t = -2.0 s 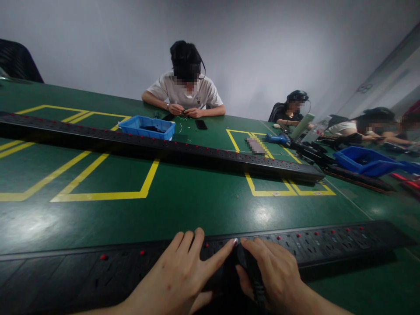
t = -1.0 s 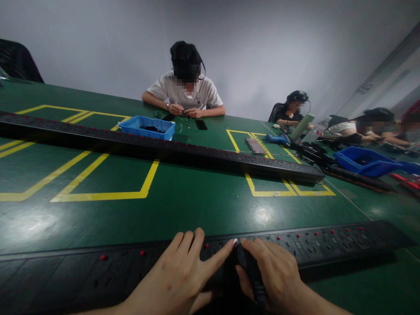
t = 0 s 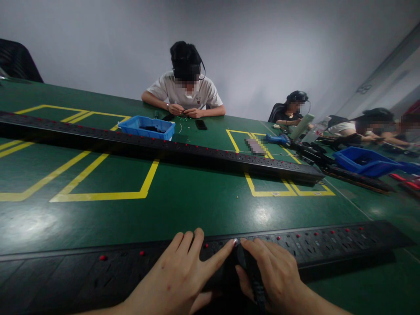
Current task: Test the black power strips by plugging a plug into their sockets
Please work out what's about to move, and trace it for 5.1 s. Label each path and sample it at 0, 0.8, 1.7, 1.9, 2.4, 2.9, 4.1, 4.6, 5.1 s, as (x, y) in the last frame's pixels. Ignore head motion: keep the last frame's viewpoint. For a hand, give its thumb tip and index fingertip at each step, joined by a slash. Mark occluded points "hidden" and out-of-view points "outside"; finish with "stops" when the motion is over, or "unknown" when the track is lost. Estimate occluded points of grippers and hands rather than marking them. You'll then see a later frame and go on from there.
black plug with cord: (245, 260) (245, 260) (285, 230) (241, 248) (218, 260) (230, 261) (240, 259) stops
long black power strip: (223, 267) (223, 267) (223, 263) (213, 261) (200, 262) (212, 264) (225, 267) stops
left hand: (203, 288)/(233, 241) (201, 288)/(233, 241) (211, 283)/(223, 225) (190, 286)/(196, 221) (185, 287)/(187, 229) (206, 292)/(198, 232) (211, 288)/(231, 241) (207, 283)/(230, 240) (203, 286)/(230, 239)
right hand: (245, 263)/(242, 243) (245, 263)/(242, 243) (288, 231)/(284, 214) (234, 253)/(233, 237) (212, 252)/(214, 249) (229, 259)/(227, 255) (240, 262)/(235, 242) (240, 265)/(235, 243) (240, 266)/(235, 244)

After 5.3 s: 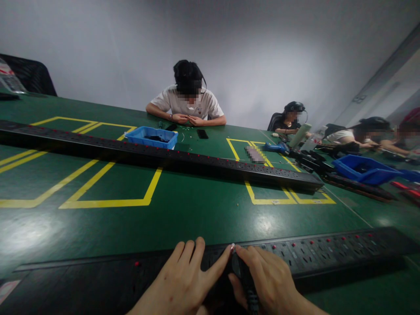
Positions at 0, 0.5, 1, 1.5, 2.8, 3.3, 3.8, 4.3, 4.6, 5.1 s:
left hand: (206, 294)/(230, 245) (209, 292)/(230, 247) (203, 285)/(230, 246) (212, 296)/(230, 246) (206, 291)/(230, 245) (206, 295)/(230, 246) stops

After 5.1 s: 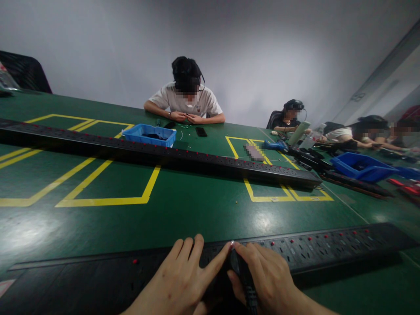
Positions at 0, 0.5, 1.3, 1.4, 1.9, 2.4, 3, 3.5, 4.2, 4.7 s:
black plug with cord: (238, 263) (239, 263) (238, 263) (238, 263) (238, 263) (239, 263) (239, 263) (237, 261) (233, 261) (276, 268)
left hand: (208, 292)/(229, 243) (211, 286)/(229, 242) (203, 290)/(229, 243) (204, 289)/(228, 243) (207, 288)/(228, 243) (204, 287)/(229, 244) (205, 286)/(229, 243) (212, 290)/(228, 241) (220, 291)/(227, 239) (216, 296)/(216, 226)
right hand: (237, 269)/(234, 247) (237, 268)/(234, 246) (237, 269)/(234, 247) (238, 268)/(234, 246) (237, 268)/(234, 246) (238, 269)/(233, 247) (237, 268)/(234, 248) (239, 264)/(235, 247) (234, 266)/(231, 251) (281, 275)/(278, 255)

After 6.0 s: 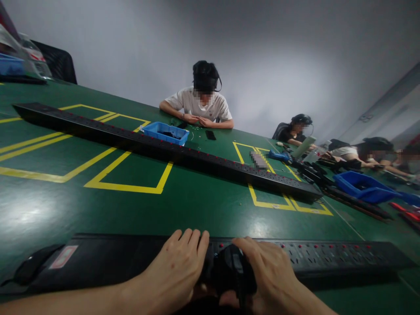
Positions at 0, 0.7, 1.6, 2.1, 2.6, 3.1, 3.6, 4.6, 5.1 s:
black plug with cord: (234, 263) (243, 252) stops
long black power strip: (214, 261) (227, 258) stops
left hand: (208, 278)/(206, 234) (222, 278)/(235, 229) (221, 281)/(236, 229) (222, 280)/(236, 229) (220, 281)/(236, 231) stops
right hand: (225, 297)/(234, 243) (238, 256)/(236, 242) stops

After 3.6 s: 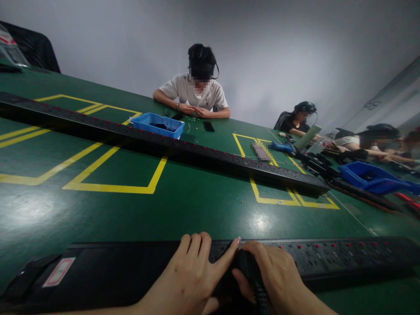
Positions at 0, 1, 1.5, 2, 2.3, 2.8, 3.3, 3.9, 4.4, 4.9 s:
black plug with cord: (247, 264) (247, 264) (247, 264) (247, 264) (247, 264) (247, 264) (247, 264) (249, 264) (276, 236) (223, 248)
long black power strip: (228, 272) (229, 271) (229, 272) (228, 272) (229, 272) (228, 272) (228, 272) (230, 272) (240, 270) (224, 275)
left hand: (221, 296)/(238, 237) (222, 296)/(239, 238) (220, 298)/(239, 238) (221, 293)/(238, 238) (221, 294)/(239, 237) (220, 295)/(238, 238) (220, 296)/(239, 238) (223, 296)/(238, 238) (212, 288)/(217, 224) (198, 286)/(193, 240)
right hand: (243, 266)/(240, 250) (243, 266)/(241, 250) (243, 267)/(240, 250) (242, 265)/(240, 249) (242, 266)/(240, 250) (242, 266)/(241, 249) (242, 266)/(241, 249) (244, 266)/(241, 252) (269, 230)/(271, 216) (209, 247)/(217, 243)

